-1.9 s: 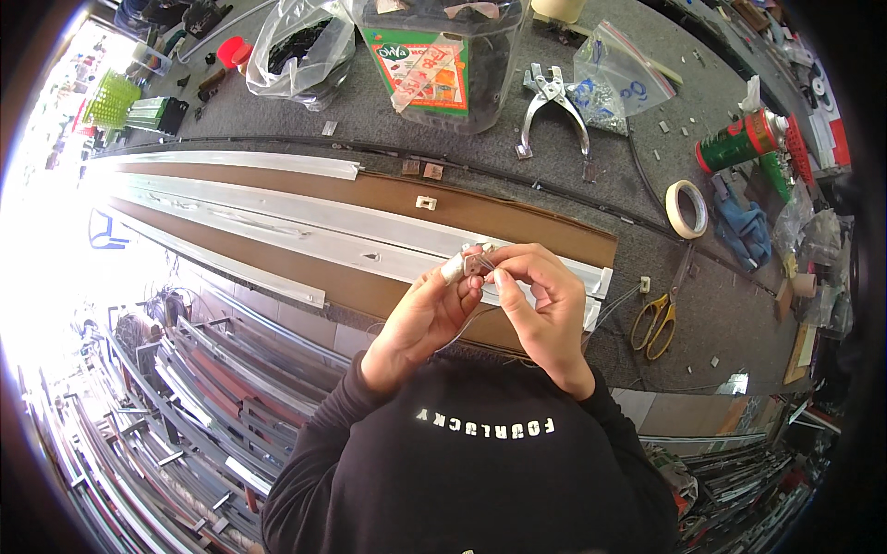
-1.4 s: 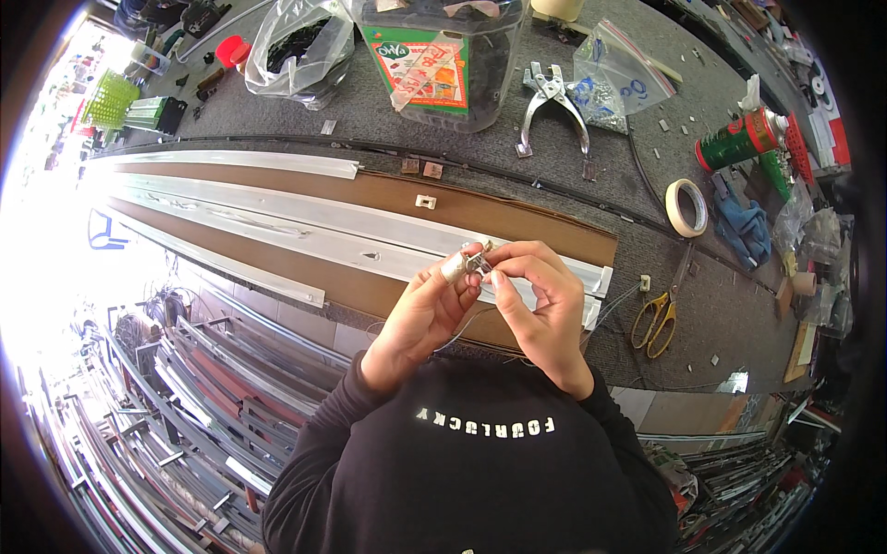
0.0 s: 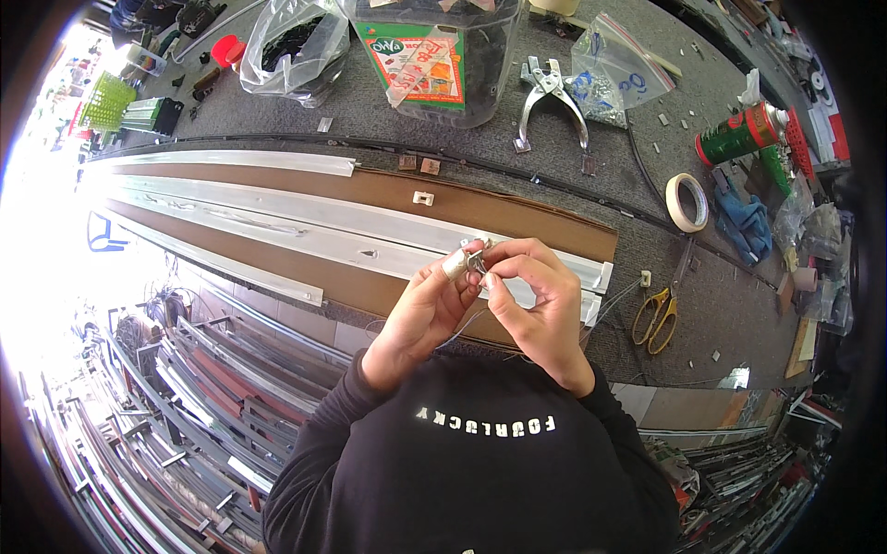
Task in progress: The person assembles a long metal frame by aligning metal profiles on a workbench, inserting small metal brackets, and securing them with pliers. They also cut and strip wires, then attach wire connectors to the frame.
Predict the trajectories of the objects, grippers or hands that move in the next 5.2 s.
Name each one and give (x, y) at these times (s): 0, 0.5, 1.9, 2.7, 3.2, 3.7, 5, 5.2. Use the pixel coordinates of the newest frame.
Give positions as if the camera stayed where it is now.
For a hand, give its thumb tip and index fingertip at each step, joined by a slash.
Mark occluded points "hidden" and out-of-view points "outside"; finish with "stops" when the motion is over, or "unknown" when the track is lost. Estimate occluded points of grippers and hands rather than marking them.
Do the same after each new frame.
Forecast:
small metal bracket: (474, 260) (480, 251) (426, 235) (471, 252) (473, 254) (476, 259) (479, 298) (473, 328)
thin gray cord: (471, 317) (474, 315) (488, 309) (475, 316) (473, 317) (471, 319) (467, 318) (478, 301)
left hand: (446, 259)/(477, 244) (447, 258)/(462, 240) (421, 246)/(419, 223) (449, 250)/(476, 245) (455, 255)/(471, 242) (469, 261)/(476, 246) (485, 283)/(490, 264) (469, 292)/(499, 286)
right hand: (491, 280)/(490, 278) (498, 272)/(498, 271) (490, 261)/(487, 258) (491, 265)/(489, 256) unknown

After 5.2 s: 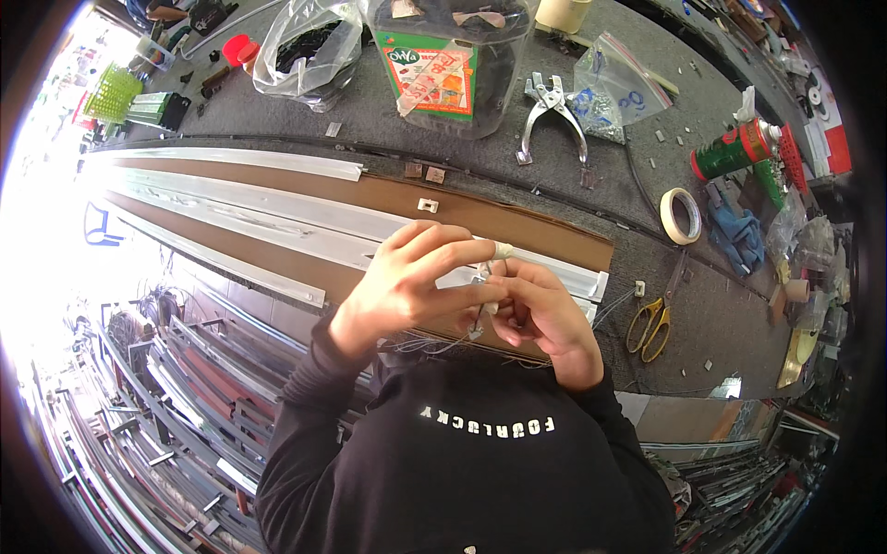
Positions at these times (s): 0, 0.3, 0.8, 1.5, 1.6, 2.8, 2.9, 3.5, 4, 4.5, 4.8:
small metal bracket: (475, 330) (481, 318) (464, 313) stops
thin gray cord: (480, 305) (484, 284) (479, 285) (458, 272) (458, 272) (495, 283) (492, 290) (482, 281) (469, 279) (461, 283) (478, 275)
left hand: (471, 296)/(501, 290) (464, 320)/(475, 298) (480, 297)/(490, 275) (426, 243)/(425, 247) (427, 241)/(425, 245) (467, 324)/(474, 311) (465, 327)/(469, 318) (475, 308)/(493, 273) (457, 279)/(444, 273) (424, 230)/(423, 240) (443, 302)/(488, 256)
right hand: (496, 279)/(497, 290) (490, 269)/(495, 279) (483, 293)/(485, 297) (484, 292)/(477, 300) (479, 294)/(473, 300) (500, 269)/(502, 279) (500, 276)/(500, 284) (488, 292)/(488, 298) (494, 293)/(481, 302) (481, 312)/(471, 321) (489, 294)/(475, 297)

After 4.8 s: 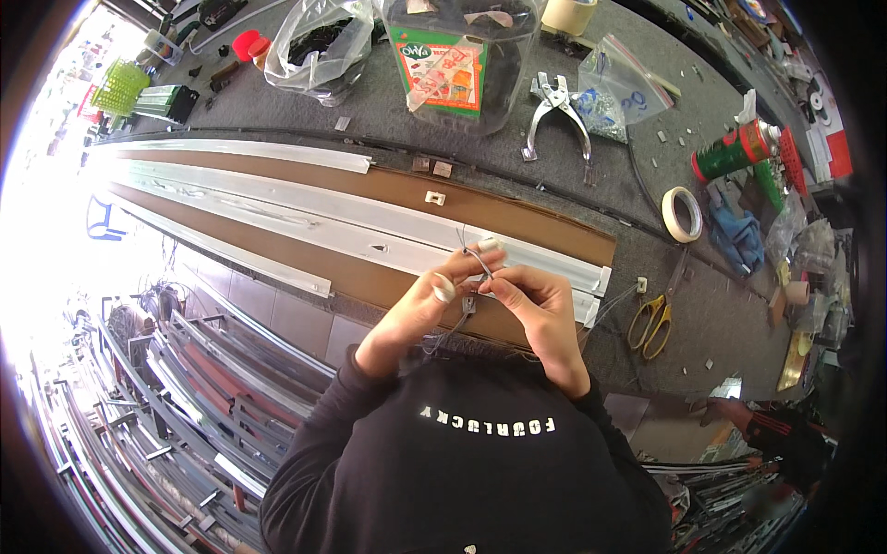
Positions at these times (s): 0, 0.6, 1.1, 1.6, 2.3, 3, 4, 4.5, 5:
thin gray cord: (484, 267) (441, 291) (440, 281) (597, 338) (647, 397) (542, 299) (654, 165) (669, 308) (625, 355)
small white plastic cord guide: (642, 284) (642, 284) (657, 292) (672, 300) hidden hidden hidden (721, 312) (548, 336)
left hand: (450, 290)/(494, 249) (423, 272)/(437, 264) (356, 237)/(342, 203) (493, 283)/(506, 256) (576, 401)/(593, 378) outside/(653, 27) (571, 140)/(573, 177) (620, 241)/(631, 266) (634, 298)/(626, 287)
right hand: (495, 285)/(481, 287) (452, 314)/(445, 311) (626, 313)/(633, 284) (677, 296)/(671, 297) unknown

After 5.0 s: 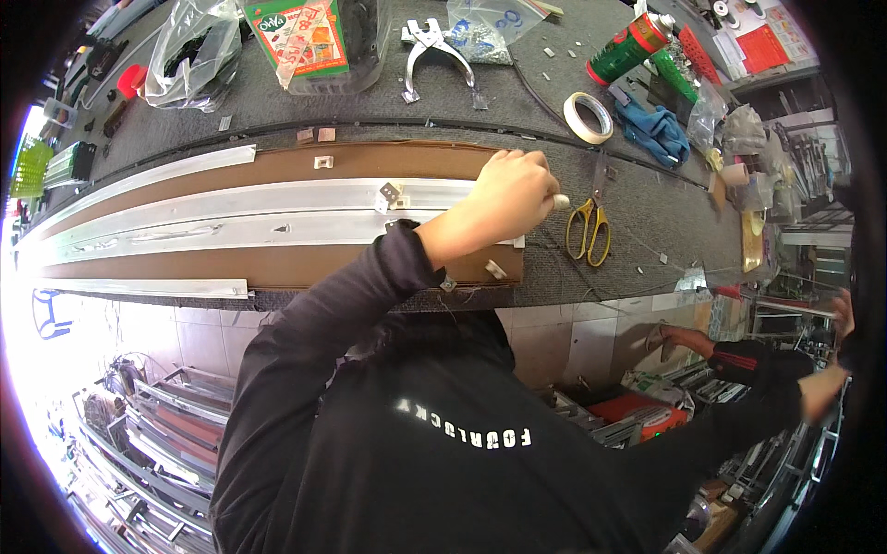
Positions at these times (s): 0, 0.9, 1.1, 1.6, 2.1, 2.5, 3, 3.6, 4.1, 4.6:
small metal bracket: (448, 284) (444, 270) (448, 253) (461, 240) (457, 242) (450, 242) (449, 246) (420, 292) (402, 283) (395, 291)
thin gray cord: (568, 263) (494, 235) (490, 232) (446, 233) (448, 235) (444, 238) (450, 274) (405, 304) (514, 278) (512, 289)
narrow white metal profile: (136, 288) (136, 288) (134, 275) (118, 270) (127, 263) (150, 255) (195, 253) (232, 252) (247, 252) (286, 242)
left hand: (560, 206)/(549, 199) (242, 301)/(219, 260) (227, 296)/(231, 267) (238, 288)/(235, 263) (239, 285)/(240, 258) (306, 280)/(314, 258) (367, 284)/(381, 261) (361, 309)/(381, 271) (359, 314)/(369, 290) (360, 311)/(362, 294)
right hand: (851, 295)/(846, 291) (452, 284)/(457, 269) (458, 264)/(464, 251) (468, 241)/(469, 234) (465, 246)/(467, 239) (461, 248)/(461, 241) (456, 256)/(459, 243) (422, 300)/(417, 283) (413, 289)/(410, 272) (410, 310)/(407, 293)

